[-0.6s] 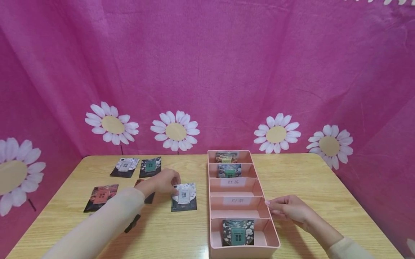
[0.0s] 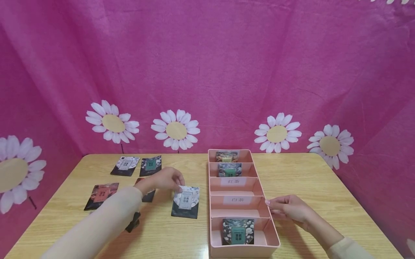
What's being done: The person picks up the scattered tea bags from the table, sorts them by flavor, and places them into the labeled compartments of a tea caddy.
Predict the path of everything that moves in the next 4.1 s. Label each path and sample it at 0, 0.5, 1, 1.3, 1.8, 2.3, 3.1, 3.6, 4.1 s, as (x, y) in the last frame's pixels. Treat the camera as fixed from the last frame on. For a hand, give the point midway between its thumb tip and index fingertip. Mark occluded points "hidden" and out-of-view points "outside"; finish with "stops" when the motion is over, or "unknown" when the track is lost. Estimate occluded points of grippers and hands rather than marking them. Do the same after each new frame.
white and black tea bag: (186, 201) (185, 203) (187, 201) (186, 199) (187, 193) (193, 185) (220, 184) (234, 193) (240, 205)
left hand: (186, 186) (184, 187) (186, 186) (185, 185) (186, 179) (191, 172) (214, 171) (228, 179) (233, 190)

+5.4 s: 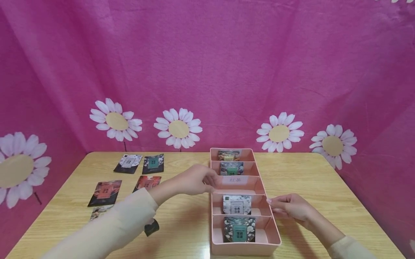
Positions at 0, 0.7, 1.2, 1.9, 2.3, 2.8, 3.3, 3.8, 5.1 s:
red and black tea bag: (147, 183) (147, 183) (146, 188) (148, 187) (151, 192) (152, 196) (164, 209) (171, 214) (176, 213)
left hand: (217, 186) (166, 178) (152, 180) (152, 181) (155, 185) (158, 188) (165, 198) (171, 199) (175, 195)

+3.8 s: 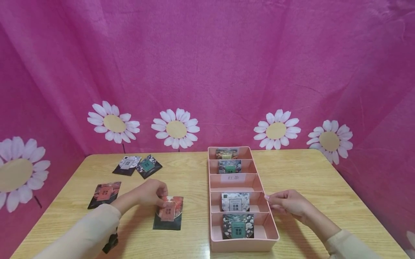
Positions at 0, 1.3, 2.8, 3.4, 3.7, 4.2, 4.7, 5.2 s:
red and black tea bag: (169, 212) (174, 210) (183, 197) (189, 189) (192, 186) (199, 176) (211, 171) (221, 170)
left hand: (170, 199) (173, 194) (183, 181) (188, 174) (191, 170) (197, 161) (209, 157) (217, 156)

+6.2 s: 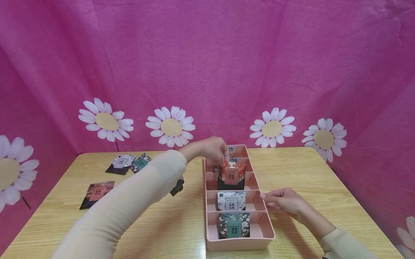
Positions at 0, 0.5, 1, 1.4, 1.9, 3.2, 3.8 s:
red and black tea bag: (231, 176) (232, 183) (232, 185) (230, 184) stops
yellow and black tea bag: hidden hidden hidden hidden hidden (96, 225) (112, 223)
left hand: (226, 163) (225, 173) (224, 176) (223, 172) (202, 170) (107, 214) (126, 211)

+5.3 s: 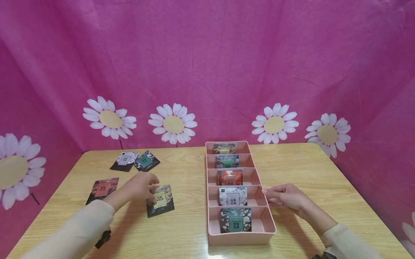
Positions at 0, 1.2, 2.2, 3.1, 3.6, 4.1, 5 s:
yellow and black tea bag: (160, 201) (162, 197) (170, 185) (182, 168) (188, 151) (201, 144) (223, 140)
left hand: (163, 190) (159, 186) (167, 173) (178, 157) (182, 141) (197, 132) (218, 128)

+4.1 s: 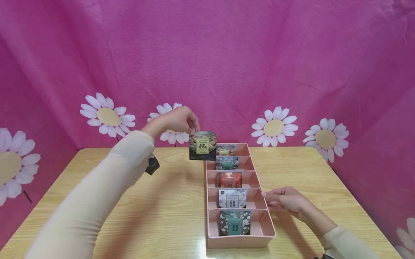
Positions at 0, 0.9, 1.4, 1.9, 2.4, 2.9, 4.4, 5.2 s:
yellow and black tea bag: (202, 145) (224, 141) (225, 150) stops
green and black tea bag: (143, 161) (143, 161) (143, 161) (143, 161) (143, 161) (143, 161) (148, 163) (166, 179)
left hand: (198, 133) (219, 129) (220, 141) (221, 148) (220, 149) (219, 143) (150, 163) (171, 180)

